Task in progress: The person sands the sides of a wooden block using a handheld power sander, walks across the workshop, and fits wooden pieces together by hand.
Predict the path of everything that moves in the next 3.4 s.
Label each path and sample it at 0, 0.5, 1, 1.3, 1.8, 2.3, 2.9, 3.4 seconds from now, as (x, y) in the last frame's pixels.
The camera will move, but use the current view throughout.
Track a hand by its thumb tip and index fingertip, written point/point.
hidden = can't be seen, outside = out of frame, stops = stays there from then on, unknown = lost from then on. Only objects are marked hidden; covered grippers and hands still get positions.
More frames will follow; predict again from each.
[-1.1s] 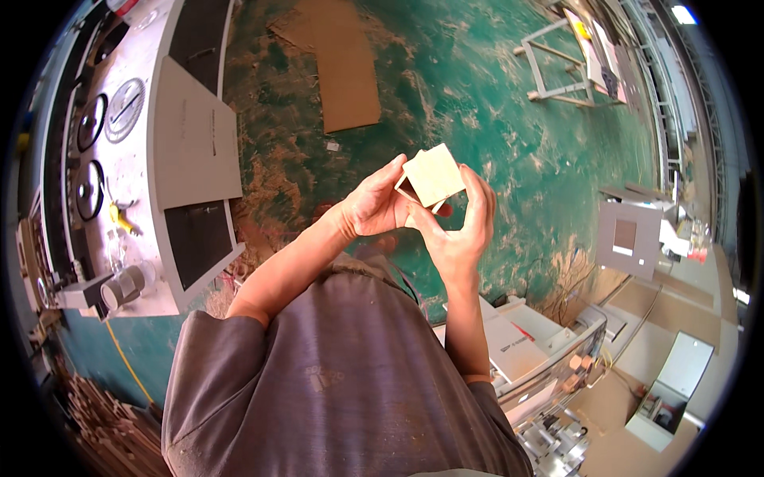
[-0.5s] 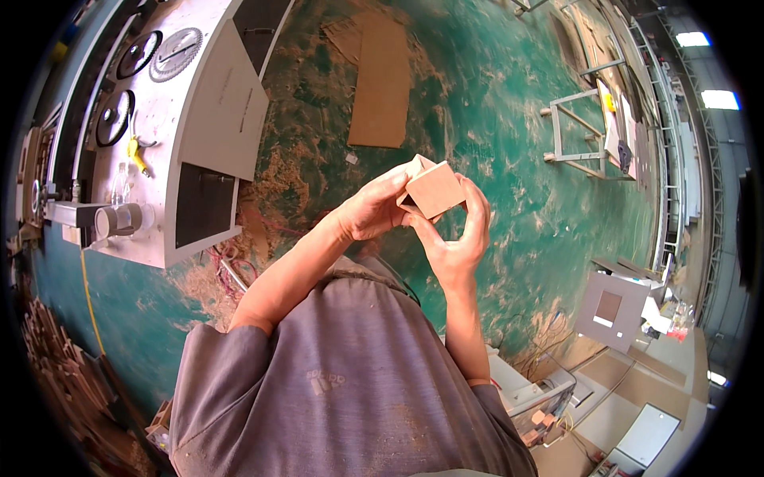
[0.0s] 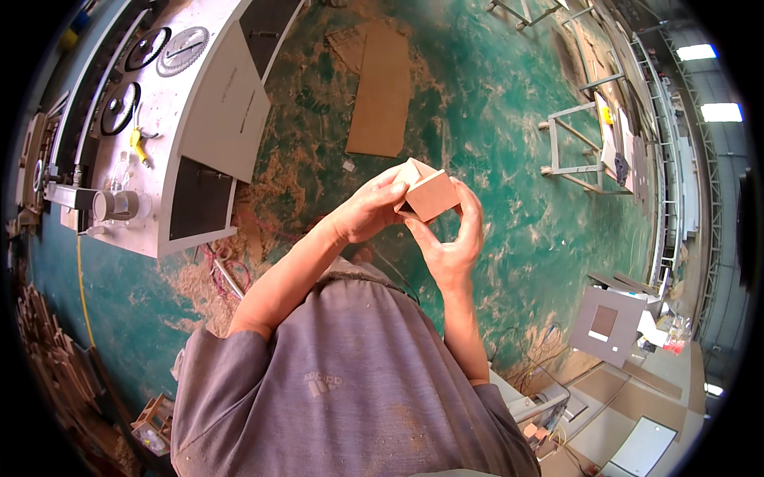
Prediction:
small open wooden box: (411, 178) (417, 193) (417, 192) (406, 184) (407, 180) (404, 179) hidden hidden
flat square wooden piece: (432, 196) (438, 211) (438, 211) (428, 201) (425, 199) (414, 200) (405, 195) (406, 192)
left hand: (404, 180)/(430, 171) (416, 212)/(424, 171) (419, 215)/(428, 174) (404, 191)/(421, 178) (403, 177)/(420, 183) (401, 172)/(417, 187) (392, 168)/(417, 185) (389, 166)/(419, 183)
right hand: (410, 216)/(457, 181) (416, 222)/(461, 190) (416, 220)/(460, 192) (411, 217)/(452, 186) (412, 216)/(447, 184) (407, 218)/(433, 184) (400, 216)/(426, 176) (400, 212)/(426, 175)

